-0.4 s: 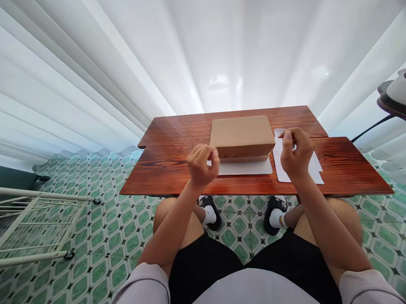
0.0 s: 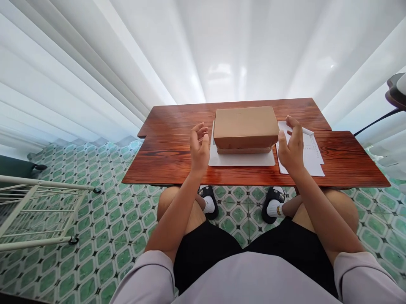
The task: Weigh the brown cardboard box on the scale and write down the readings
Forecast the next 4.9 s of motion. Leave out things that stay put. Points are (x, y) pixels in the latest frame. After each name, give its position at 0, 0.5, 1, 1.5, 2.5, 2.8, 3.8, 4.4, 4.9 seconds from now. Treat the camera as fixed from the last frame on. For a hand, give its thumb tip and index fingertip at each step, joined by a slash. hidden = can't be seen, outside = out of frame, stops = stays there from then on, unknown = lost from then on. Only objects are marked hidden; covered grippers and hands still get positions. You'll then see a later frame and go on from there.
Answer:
brown cardboard box: (246, 129) (246, 129) (246, 128) (248, 129) (195, 124) (180, 127) (175, 136) stops
left hand: (206, 134)/(204, 125) (213, 133)/(215, 124) unknown
right hand: (281, 132)/(284, 118) (281, 131)/(274, 123) (280, 130)/(270, 125) (280, 131)/(272, 126) (223, 121)/(218, 115) (207, 122)/(203, 116) (195, 129)/(192, 126) (195, 131)/(194, 127) (194, 131)/(197, 125)

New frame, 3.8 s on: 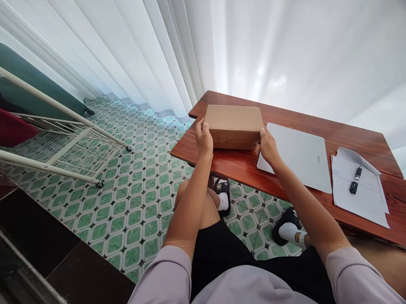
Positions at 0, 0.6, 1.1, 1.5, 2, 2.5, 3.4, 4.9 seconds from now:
black and silver pen: (356, 180) (356, 180) (356, 180) (356, 180) (356, 180) (356, 180) outside (382, 181)
left hand: (204, 124)/(206, 118) (204, 127)/(205, 122) (202, 127)/(190, 116) (238, 133)/(226, 109) (300, 165)/(321, 149) (327, 205)/(359, 212) (351, 224)/(358, 226) (352, 223)/(353, 225)
right hand: (262, 127)/(253, 123) (261, 129)/(254, 123) (260, 129)/(256, 123) (295, 127)/(288, 119) (364, 154)/(349, 147) (358, 182)/(347, 172) outside/(391, 170) (342, 170)/(347, 179)

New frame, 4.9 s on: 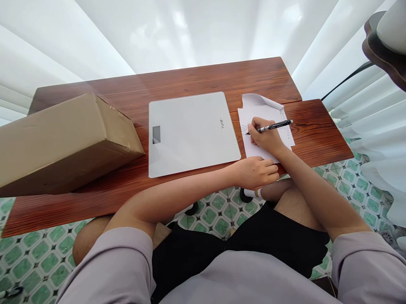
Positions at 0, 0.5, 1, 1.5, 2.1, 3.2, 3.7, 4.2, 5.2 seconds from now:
black and silver pen: (271, 127) (274, 126) (272, 125) (272, 125) (271, 131) hidden hidden (268, 136) (268, 136)
left hand: (269, 178)/(273, 176) (268, 177)/(273, 176) (268, 177)/(273, 176) (268, 177)/(272, 176) (269, 177)/(272, 176) (270, 177)/(272, 177) (237, 178)/(239, 172) (91, 178)/(104, 157) outside
right hand: (248, 125)/(255, 133) (249, 125)/(256, 132) (250, 126)/(256, 133) (248, 125)/(256, 133) (262, 117)/(259, 116) (251, 118)/(244, 121) (235, 124)/(232, 124) (225, 133)/(219, 131) unknown

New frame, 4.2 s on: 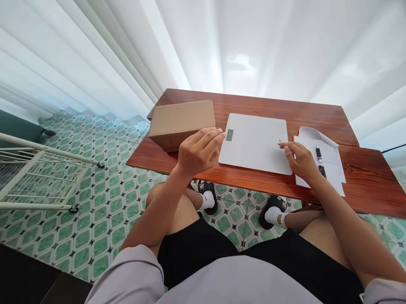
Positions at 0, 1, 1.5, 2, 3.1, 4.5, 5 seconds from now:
brown cardboard box: (181, 122) (181, 122) (181, 122) (181, 122) (188, 126) (247, 111) (271, 124)
left hand: (214, 145)/(228, 136) (146, 130)/(142, 119) unknown

